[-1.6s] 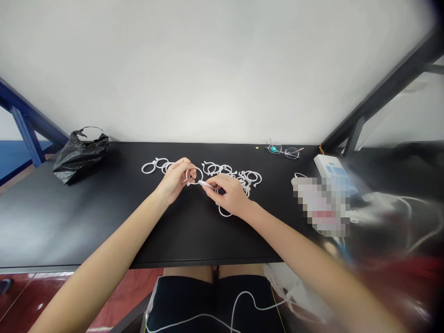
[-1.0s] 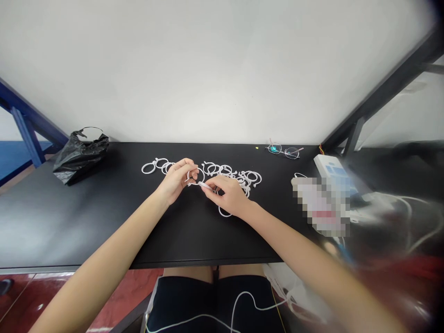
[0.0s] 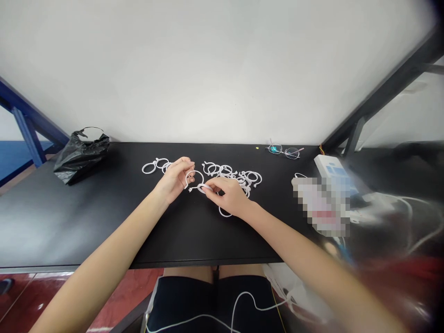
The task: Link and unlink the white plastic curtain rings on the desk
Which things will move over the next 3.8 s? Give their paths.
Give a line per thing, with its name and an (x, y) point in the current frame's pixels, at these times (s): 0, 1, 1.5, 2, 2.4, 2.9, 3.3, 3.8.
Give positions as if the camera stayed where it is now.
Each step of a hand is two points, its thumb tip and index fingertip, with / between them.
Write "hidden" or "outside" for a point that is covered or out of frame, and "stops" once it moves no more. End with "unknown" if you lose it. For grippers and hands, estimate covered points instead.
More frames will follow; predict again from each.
white plastic curtain ring: (195, 179) (197, 176) (201, 176) (202, 181) (203, 181) (210, 180) (208, 176) (206, 178)
left hand: (195, 164)/(189, 165) (197, 171)/(189, 168) (200, 173)/(196, 171) (204, 181)/(205, 180) (209, 181)/(207, 179) (212, 181)/(209, 178) (207, 172)/(205, 172) (209, 175)/(210, 173)
right hand: (204, 188)/(207, 193) (207, 184)/(208, 189) (210, 185)/(206, 186) (209, 185)/(207, 186) (209, 184)/(208, 186) (212, 180)/(212, 182) (209, 181)/(208, 175) (211, 179)/(205, 179)

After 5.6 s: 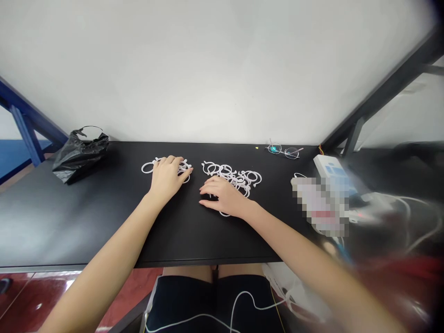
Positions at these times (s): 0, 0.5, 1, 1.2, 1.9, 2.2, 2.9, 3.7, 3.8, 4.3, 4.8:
white plastic curtain ring: (210, 191) (208, 192) (206, 180) (208, 176) (201, 183) (204, 174) (201, 171) (208, 177) stops
left hand: (191, 168)/(186, 161) (190, 168)/(187, 164) (197, 180)/(204, 178) (208, 187)/(210, 185) (209, 177)/(209, 184) (206, 168)/(209, 173) (205, 172)/(208, 163) (211, 176)/(214, 179) (210, 174)/(210, 181) (211, 175)/(209, 185) (209, 175)/(204, 183)
right hand: (201, 202)/(200, 198) (206, 194)/(203, 200) (209, 185)/(203, 188) (212, 180)/(205, 183) (209, 181)/(205, 179) (208, 181)/(205, 175) (209, 182)/(205, 175) (211, 177)/(210, 179) (210, 178)/(209, 180) (207, 180)/(210, 180) (210, 177)/(210, 176)

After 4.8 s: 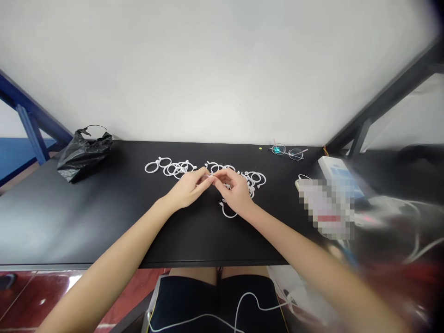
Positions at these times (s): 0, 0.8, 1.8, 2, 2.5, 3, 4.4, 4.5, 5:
white plastic curtain ring: (210, 176) (194, 171) hidden hidden hidden hidden hidden hidden hidden
white plastic curtain ring: hidden (211, 171) (213, 178) (213, 179) (211, 180) (213, 182) (209, 174) (209, 172) (207, 171)
left hand: (213, 176)/(207, 184) (203, 178)/(195, 176) (209, 188)/(215, 187) (208, 185)/(214, 187) (206, 184)/(212, 187) (208, 183)/(213, 182) (211, 176)/(208, 180) (211, 174)/(206, 181) (207, 170)/(212, 175)
right hand: (214, 178)/(214, 177) (216, 185)/(213, 184) (215, 187)/(213, 190) (215, 186)/(213, 189) (213, 188)/(211, 187) (217, 182)/(214, 186) (221, 171)/(221, 175) (223, 168)/(223, 173) (222, 168)/(224, 171)

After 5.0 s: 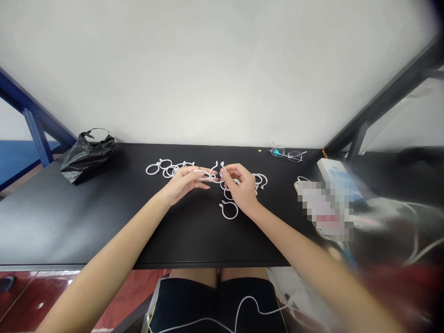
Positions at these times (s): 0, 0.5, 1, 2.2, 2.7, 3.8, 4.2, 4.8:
white plastic curtain ring: (207, 173) (196, 170) (184, 163) (197, 163) (206, 171) (201, 170) (195, 174) (197, 174)
left hand: (207, 172)/(212, 177) (205, 169)/(205, 175) (183, 150)/(187, 168) (200, 161)/(200, 156) (208, 172)/(211, 167) (207, 175)/(204, 167) (199, 178)/(196, 178) (208, 176)/(208, 167)
right hand: (222, 170)/(224, 173) (228, 173)/(226, 166) (227, 166)/(225, 164) (220, 181)/(217, 181) (217, 179)/(215, 175) (216, 180)/(214, 178) (219, 185)/(214, 184) (219, 176)/(216, 179)

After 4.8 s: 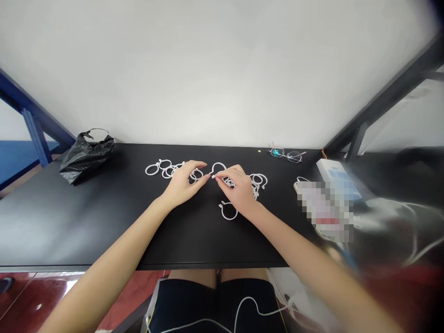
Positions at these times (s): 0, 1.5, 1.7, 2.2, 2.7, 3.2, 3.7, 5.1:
white plastic curtain ring: (219, 171) (210, 182) (199, 174) (197, 177) (198, 179) (198, 179) hidden hidden
left hand: (207, 176)/(207, 168) (217, 190)/(216, 179) (210, 179)/(207, 169) (204, 181)/(202, 174) (206, 181)/(202, 175) (208, 180)/(206, 174) (214, 187)/(213, 179) (212, 184)/(217, 183)
right hand: (219, 177)/(215, 180) (215, 182)/(212, 183) (217, 178)/(214, 176) (221, 182)/(219, 181) (221, 184)/(217, 181) (222, 178)/(219, 178) (222, 175)/(220, 176) (213, 185)/(211, 181)

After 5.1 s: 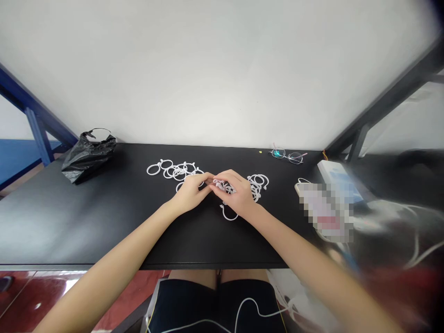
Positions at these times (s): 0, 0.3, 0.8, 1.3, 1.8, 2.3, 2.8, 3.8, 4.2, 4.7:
white plastic curtain ring: (218, 183) (218, 179) (227, 177) (232, 173) (236, 171) (233, 172) (225, 176) (231, 171) (239, 169) (238, 169)
white plastic curtain ring: hidden hidden (217, 180) (219, 184) (216, 190) (221, 196) stops
left hand: (213, 184)/(218, 183) (215, 180)/(216, 180) (217, 178)/(214, 178) (219, 180)/(214, 183) (220, 186)/(216, 187) (223, 197)/(222, 190) (226, 194)/(225, 194) (225, 194)/(220, 191) (226, 198)/(223, 196) (222, 190)/(224, 185)
right hand: (214, 185)/(212, 181) (218, 180)/(216, 179) (227, 175)/(221, 173) (234, 167)/(231, 165) (235, 163)/(233, 168) (232, 167)/(231, 168) (222, 174)/(224, 174) (231, 165)/(231, 169) (237, 162)/(237, 167) (237, 161)/(238, 165)

